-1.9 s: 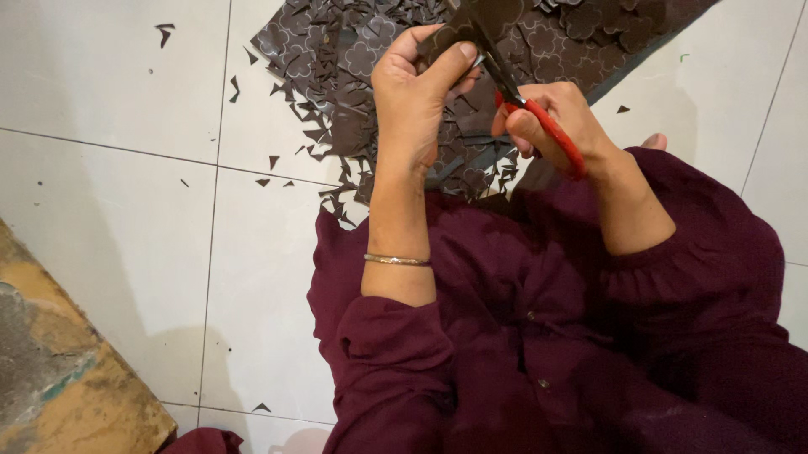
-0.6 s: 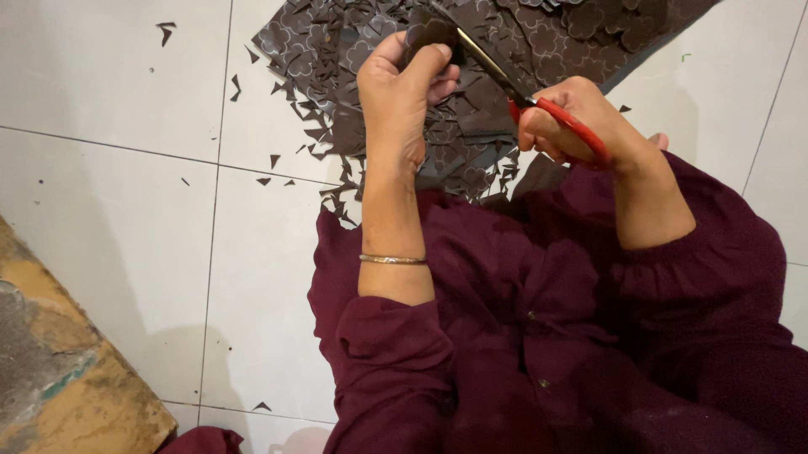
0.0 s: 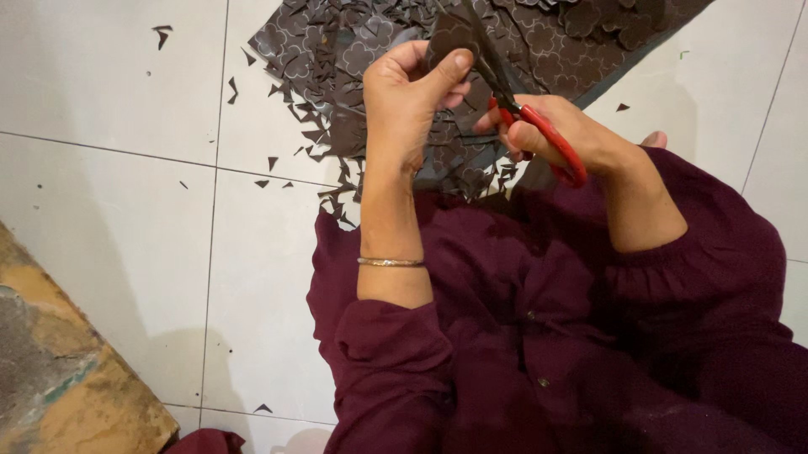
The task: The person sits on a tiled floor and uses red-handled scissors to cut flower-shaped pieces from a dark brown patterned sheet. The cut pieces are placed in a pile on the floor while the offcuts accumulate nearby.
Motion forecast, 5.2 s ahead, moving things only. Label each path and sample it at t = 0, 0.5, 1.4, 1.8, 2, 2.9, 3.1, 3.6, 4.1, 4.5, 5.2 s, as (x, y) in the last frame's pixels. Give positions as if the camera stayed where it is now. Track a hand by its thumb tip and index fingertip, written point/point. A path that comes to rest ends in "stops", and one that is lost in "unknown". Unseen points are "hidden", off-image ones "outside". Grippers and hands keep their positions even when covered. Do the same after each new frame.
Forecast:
red-handled scissors: (510, 105) (514, 102) (523, 84) (512, 95) (513, 96) (529, 68) (529, 71) (545, 59) (496, 98) stops
dark brown flower-shaped cutout: (451, 38) (453, 46) (461, 45) (460, 39) (459, 39) (460, 50) (479, 60) (469, 59) (439, 31) (450, 28) (460, 35)
left hand: (463, 54)/(457, 54) (465, 55)/(460, 57) (472, 63)/(470, 53) (471, 52)/(470, 52) (472, 52)/(471, 54) (470, 53)/(463, 41) (487, 65)/(479, 52) (482, 73)/(476, 48) (446, 38)/(425, 31) (455, 37)/(437, 35) (472, 43)/(450, 29)
right hand: (507, 135)/(486, 130) (519, 123)/(496, 138) (509, 112)/(493, 101) (504, 132)/(485, 111) (510, 128)/(489, 118) (499, 107)/(499, 87) (493, 110)/(504, 98) (507, 91)/(509, 81) (481, 119)/(470, 110) (482, 120)/(466, 116) (500, 109)/(478, 126)

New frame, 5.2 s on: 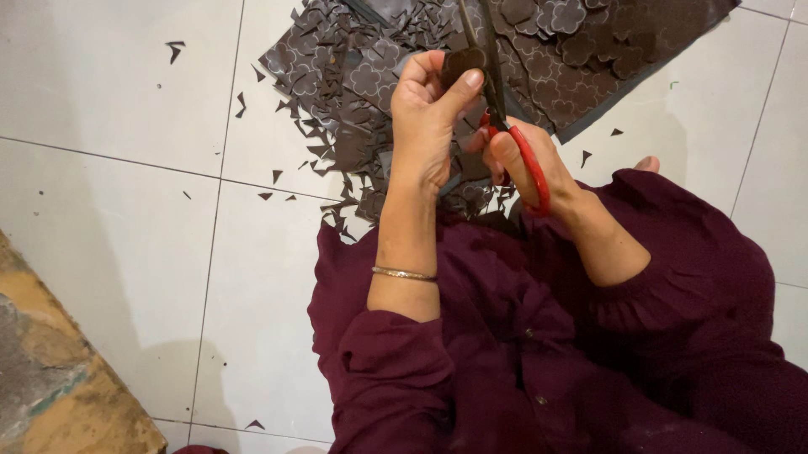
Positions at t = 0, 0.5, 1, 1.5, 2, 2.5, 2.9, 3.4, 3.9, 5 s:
red-handled scissors: (500, 122) (500, 121) (501, 119) (505, 118) (536, 98) (518, 119) (511, 119) (510, 119) (523, 101) (651, 46)
dark brown flower-shaped cutout: (463, 64) (463, 65) (464, 69) (462, 69) (457, 68) (461, 60) (451, 57) (458, 61) (455, 66) (561, 10)
left hand: (475, 73)/(454, 59) (474, 72)/(455, 58) (475, 76)/(458, 62) (474, 75)/(460, 58) (465, 77)/(455, 61) (465, 73)/(468, 69) (467, 63)/(465, 68) (475, 67)/(467, 73) (459, 77)/(464, 69) (465, 161)/(471, 130)
right hand: (501, 135)/(478, 149) (502, 133)/(484, 157) (513, 136)/(481, 155) (524, 129)/(495, 160) (545, 114)/(519, 143) (516, 142)/(495, 141) (515, 144)/(484, 142) (517, 130)/(500, 161) (506, 123)/(509, 141) (606, 51)/(596, 44)

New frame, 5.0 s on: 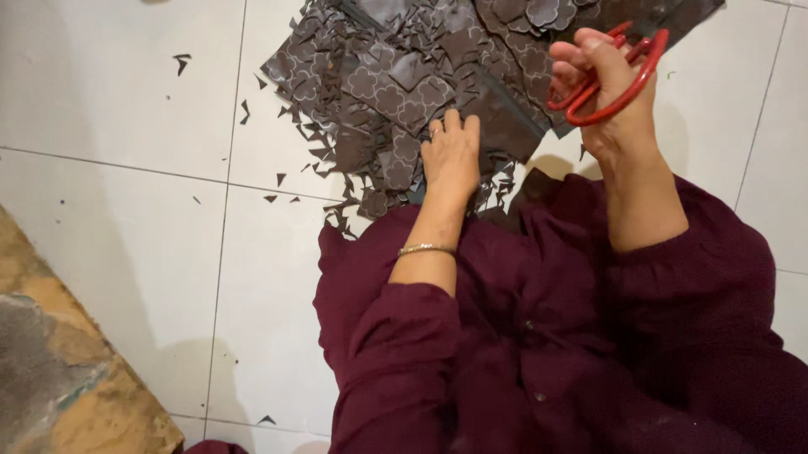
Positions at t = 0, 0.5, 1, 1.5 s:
red-handled scissors: (638, 35) (597, 44) (573, 45) (582, 52)
dark brown square piece with flower outline: hidden (489, 91) (490, 73) (506, 76)
left hand: (464, 158)/(468, 127) (488, 102)/(478, 88) (467, 83)/(479, 63) (483, 88)/(483, 56)
right hand: (593, 43)/(584, 36) (556, 55)/(548, 57) (529, 89)/(523, 70) (522, 95)/(520, 86)

